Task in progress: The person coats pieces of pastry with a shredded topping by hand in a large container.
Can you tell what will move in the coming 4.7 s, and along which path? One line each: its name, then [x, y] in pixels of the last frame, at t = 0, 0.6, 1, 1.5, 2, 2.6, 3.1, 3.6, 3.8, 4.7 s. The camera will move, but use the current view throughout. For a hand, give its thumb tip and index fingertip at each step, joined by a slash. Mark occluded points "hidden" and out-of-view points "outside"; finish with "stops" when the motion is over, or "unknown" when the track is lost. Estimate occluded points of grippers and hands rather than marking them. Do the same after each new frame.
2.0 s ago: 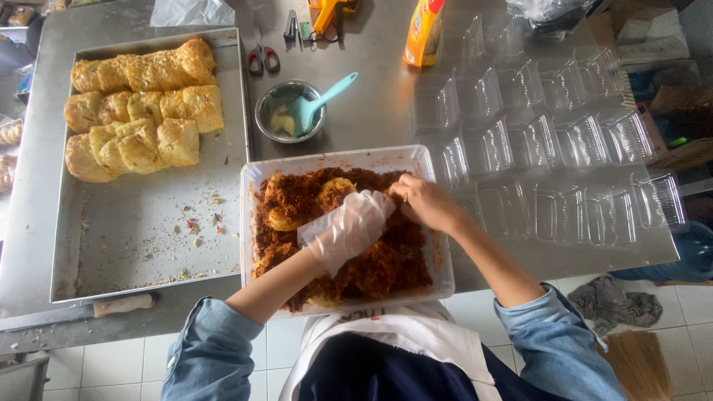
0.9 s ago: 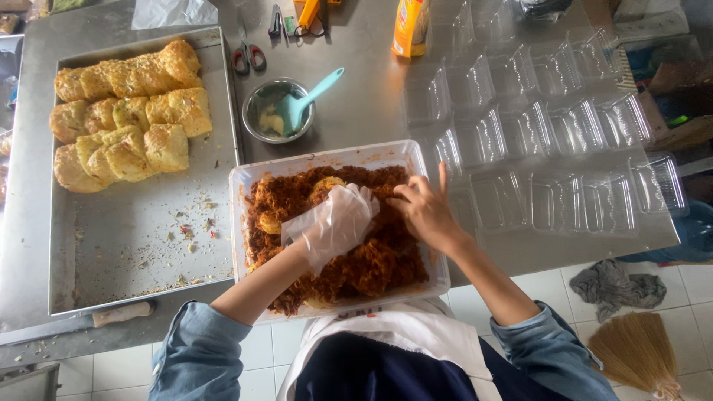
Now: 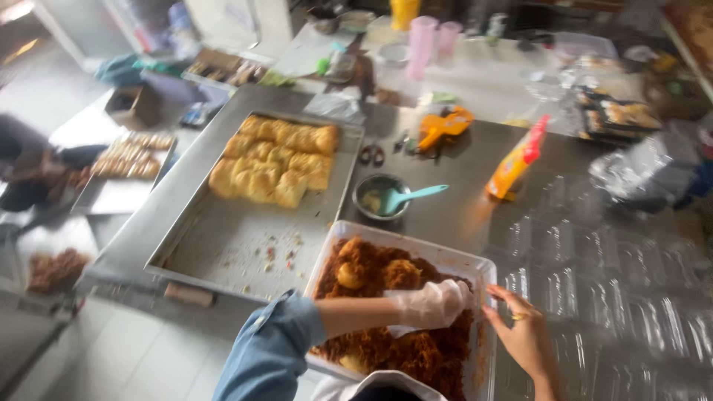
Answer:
pastry piece coated in shredded topping: hidden hidden hidden hidden [475, 294] [483, 289] [509, 303] [467, 240] [466, 248] [464, 273]
left hand: [460, 309]/[465, 304] [451, 315]/[494, 318] [445, 309]/[498, 314] [455, 321]/[485, 317] [470, 317]/[481, 262] [455, 253]/[487, 259] [490, 265]/[512, 276] [459, 223]/[462, 217] [458, 223]/[470, 226] [455, 313]/[467, 283]
right hand: [485, 314]/[480, 290] [537, 322]/[536, 302] [539, 317]/[537, 311] [561, 334]/[559, 327] [526, 334]/[551, 300] [473, 325]/[587, 325] [483, 322]/[593, 315] [498, 289]/[493, 245] [459, 307]/[467, 266] [488, 296]/[489, 262]

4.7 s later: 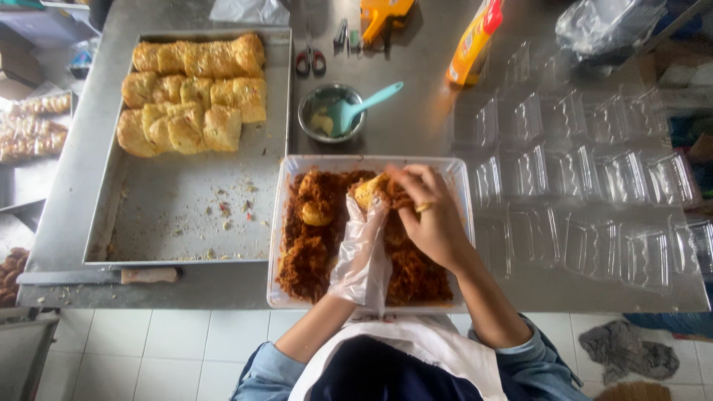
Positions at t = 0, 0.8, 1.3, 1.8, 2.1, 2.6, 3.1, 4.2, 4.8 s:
pastry piece coated in shredded topping: [377, 194] [363, 201] [369, 197] [375, 200] [368, 200] [369, 203] [368, 203] [371, 200] [363, 205]
left hand: [380, 236]/[383, 202] [352, 209]/[336, 193] [357, 238]/[357, 198] [363, 243]/[365, 207] [362, 218]/[352, 192] [358, 228]/[357, 208] [360, 220]/[371, 221] [375, 218]/[378, 207] [361, 222]/[365, 210]
right hand: [404, 208]/[392, 175] [405, 203]/[395, 174] [385, 216]/[379, 188] [387, 216]/[385, 191] [383, 239]/[384, 221] [379, 223]/[379, 202] [374, 240]/[379, 229] [387, 217]/[379, 204] [379, 243]/[388, 235]

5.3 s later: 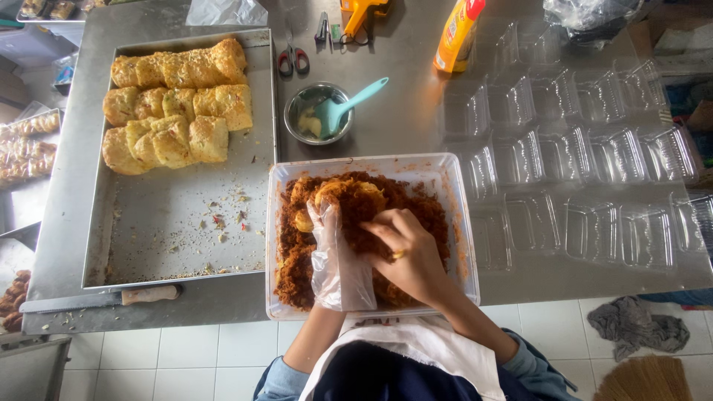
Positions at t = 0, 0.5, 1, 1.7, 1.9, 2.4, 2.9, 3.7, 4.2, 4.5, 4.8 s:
pastry piece coated in shredded topping: [350, 204] [351, 203] [351, 199] [348, 201] [350, 203] [351, 211] [375, 199] [340, 203] [339, 200] [352, 193] [349, 190]
left hand: [343, 227]/[337, 209] [357, 244]/[345, 213] [353, 249]/[342, 213] [352, 230]/[331, 213] [359, 241]/[348, 209] [339, 219]/[342, 199] [310, 204]/[353, 188] [350, 219]/[333, 182] [298, 188]/[325, 172] [340, 208]/[343, 183] [360, 218]/[341, 184]
right hand: [368, 248]/[368, 228] [379, 210]/[378, 201] [382, 213]/[375, 203] [368, 231]/[355, 211] [374, 223]/[360, 203] [373, 236]/[388, 179] [386, 233]/[426, 196] [425, 208]/[409, 183] [420, 229]/[430, 222] [396, 206]/[398, 181] [378, 212]/[386, 187]

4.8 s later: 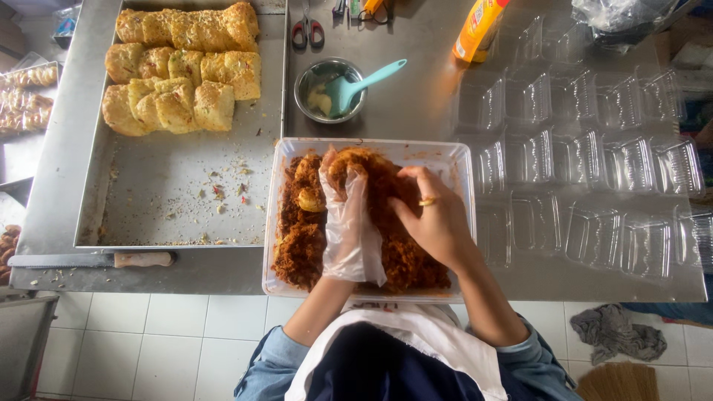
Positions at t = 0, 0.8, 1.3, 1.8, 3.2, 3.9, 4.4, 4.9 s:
pastry piece coated in shredded topping: [360, 175] [368, 179] [367, 178] [364, 180] [358, 183] [355, 181] [373, 186] [370, 188]
left hand: [368, 205]/[352, 167] [373, 187]/[346, 157] [371, 188]/[346, 155] [366, 215]/[364, 182] [371, 195]/[339, 157] [362, 195]/[331, 170] [380, 198]/[363, 169] [368, 198]/[347, 168]
right hand: [390, 199]/[401, 174] [402, 193]/[404, 178] [408, 184]/[407, 174] [407, 201]/[414, 193] [411, 187]/[410, 182] [403, 217]/[401, 207] [397, 187]/[406, 185] [432, 175]/[435, 175]

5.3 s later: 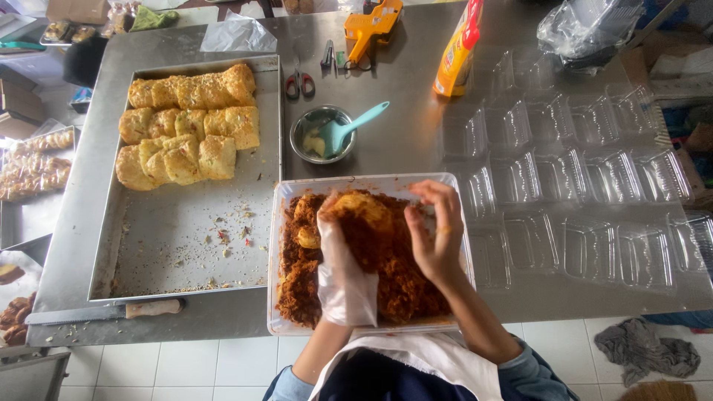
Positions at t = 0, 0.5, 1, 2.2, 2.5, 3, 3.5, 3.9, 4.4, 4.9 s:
pastry piece coated in shredded topping: [363, 224] [380, 220] [359, 216] [388, 225] [389, 225] [389, 228] [390, 227] [368, 220] [359, 219] [369, 210]
left hand: [354, 233]/[334, 207] [337, 210]/[361, 202] [347, 227]/[341, 215] [380, 229]/[373, 200] [381, 230]/[377, 203] [377, 229]/[362, 208] [383, 228]/[383, 205] [362, 248]/[368, 213] [342, 239]/[338, 209] [327, 227]/[341, 213]
right hand: [399, 211]/[408, 194] [377, 253]/[405, 214] [407, 232]/[403, 206] [415, 216]/[414, 201] [412, 210]/[413, 201] [416, 205]/[416, 197] [406, 212]/[411, 206] [420, 205]/[417, 195] [400, 239]/[400, 211] [387, 215]/[391, 208]

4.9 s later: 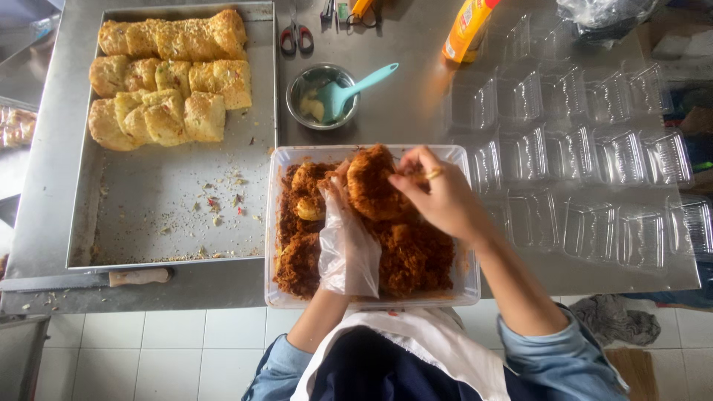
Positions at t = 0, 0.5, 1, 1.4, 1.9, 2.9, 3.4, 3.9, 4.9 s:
pastry piece coated in shredded topping: [374, 184] [370, 184] [346, 179] [337, 179] [335, 175] [346, 178] [353, 182] [349, 182] [356, 179]
left hand: [331, 201]/[344, 186] [337, 197]/[361, 191] [338, 185]/[331, 163] [339, 193]/[321, 170] [336, 191]/[319, 172] [341, 192]/[320, 185] [350, 191]/[325, 180] [341, 192]/[318, 176] [342, 193]/[336, 182]
right hand: [395, 190]/[398, 183] [380, 197]/[369, 174] [361, 220]/[360, 207] [359, 212]/[358, 203] [362, 207]/[361, 190] [419, 201]/[409, 195] [398, 199]/[392, 192] [412, 217]/[410, 213] [375, 200]/[366, 176]

